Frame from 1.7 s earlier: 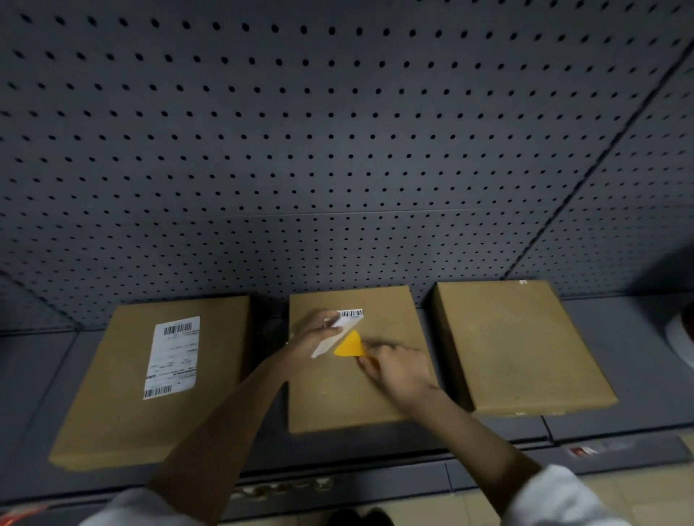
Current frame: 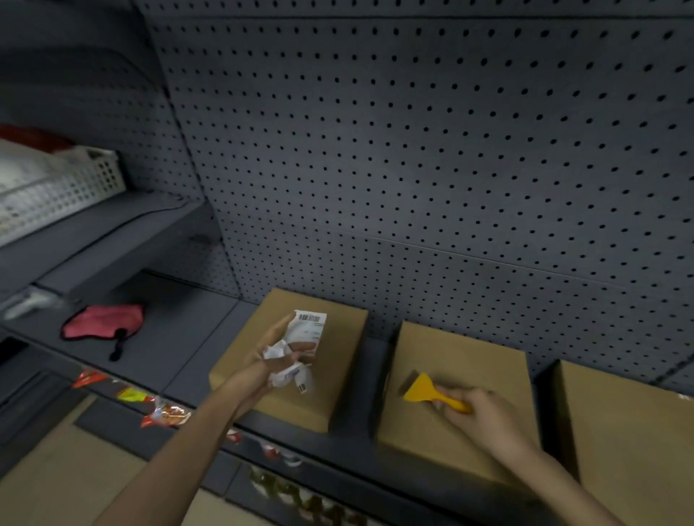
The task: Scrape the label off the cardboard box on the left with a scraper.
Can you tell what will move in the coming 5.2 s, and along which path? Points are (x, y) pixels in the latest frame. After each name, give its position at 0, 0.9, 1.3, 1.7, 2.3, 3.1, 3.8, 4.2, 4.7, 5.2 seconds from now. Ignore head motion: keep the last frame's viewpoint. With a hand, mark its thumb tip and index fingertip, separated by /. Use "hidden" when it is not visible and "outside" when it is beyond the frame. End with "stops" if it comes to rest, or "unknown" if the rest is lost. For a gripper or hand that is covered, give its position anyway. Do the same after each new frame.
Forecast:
yellow plastic scraper: (427, 392) (316, 377) (322, 379) (308, 367) (326, 387) (310, 366) (311, 370) (304, 362) stops
white barcode label: (287, 367) (257, 316) (260, 320) (268, 325) (266, 325) (262, 326) stops
left hand: (308, 354)/(303, 320) (304, 338)/(293, 337) (305, 354)/(293, 342) (313, 358)/(302, 344) (309, 352)/(299, 344) (306, 359)/(298, 355) (304, 351)/(292, 351) (299, 356)/(304, 349) (300, 352)/(303, 348) (298, 345)/(299, 344)
right hand: (432, 406)/(428, 394) (316, 384)/(321, 372) (319, 384)/(325, 380) (305, 373)/(314, 370) (326, 393)/(332, 386) (309, 374)/(317, 368) (307, 371)/(320, 369) (305, 372)/(317, 355) (302, 370)/(316, 371) (306, 369)/(318, 363)

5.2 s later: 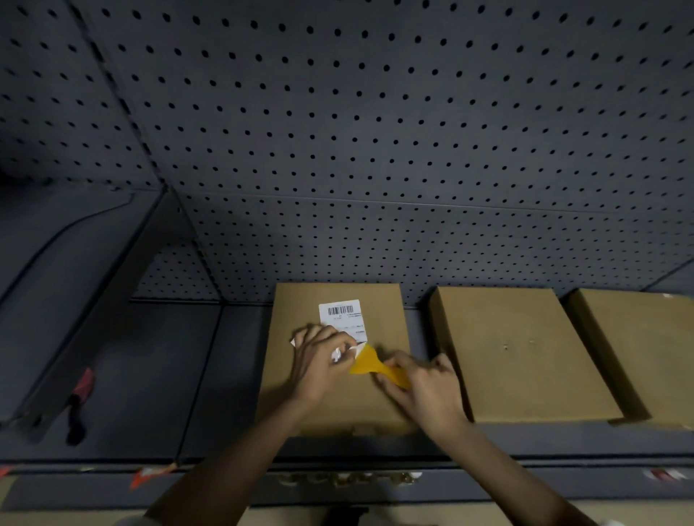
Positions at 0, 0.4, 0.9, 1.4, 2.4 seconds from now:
yellow plastic scraper: (371, 363) (364, 359) (361, 359) (364, 363) (353, 349)
left hand: (351, 349)/(348, 346) (345, 343)/(344, 341) (342, 337)/(342, 339) (354, 347)/(346, 343) (345, 336)/(343, 328)
right hand: (379, 376)/(389, 365) (371, 365)/(382, 362) (369, 366)/(380, 363) (364, 372)/(376, 362) (352, 355)/(361, 346)

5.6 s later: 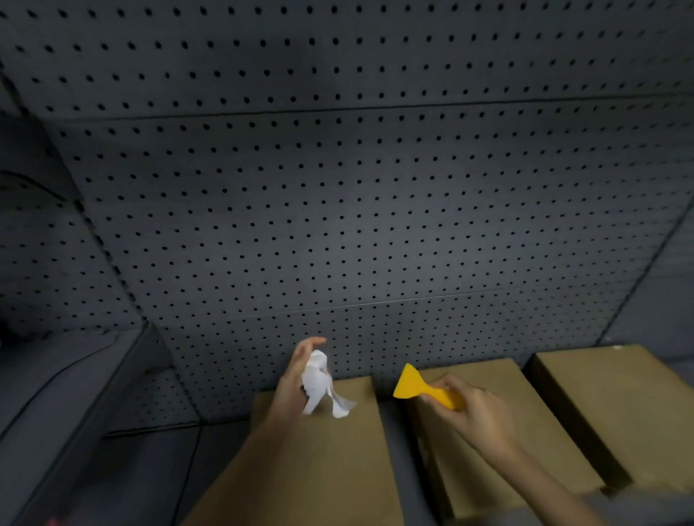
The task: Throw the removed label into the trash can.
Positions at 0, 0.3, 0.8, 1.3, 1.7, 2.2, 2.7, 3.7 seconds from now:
yellow plastic scraper: (415, 386) (517, 402) outside outside outside outside outside outside
white barcode label: (321, 385) (450, 382) outside outside outside outside outside hidden
left hand: (313, 348)/(329, 345) (446, 363)/(444, 338) outside outside outside outside outside outside
right hand: (420, 401)/(434, 391) (532, 421)/(534, 409) outside outside outside outside outside outside

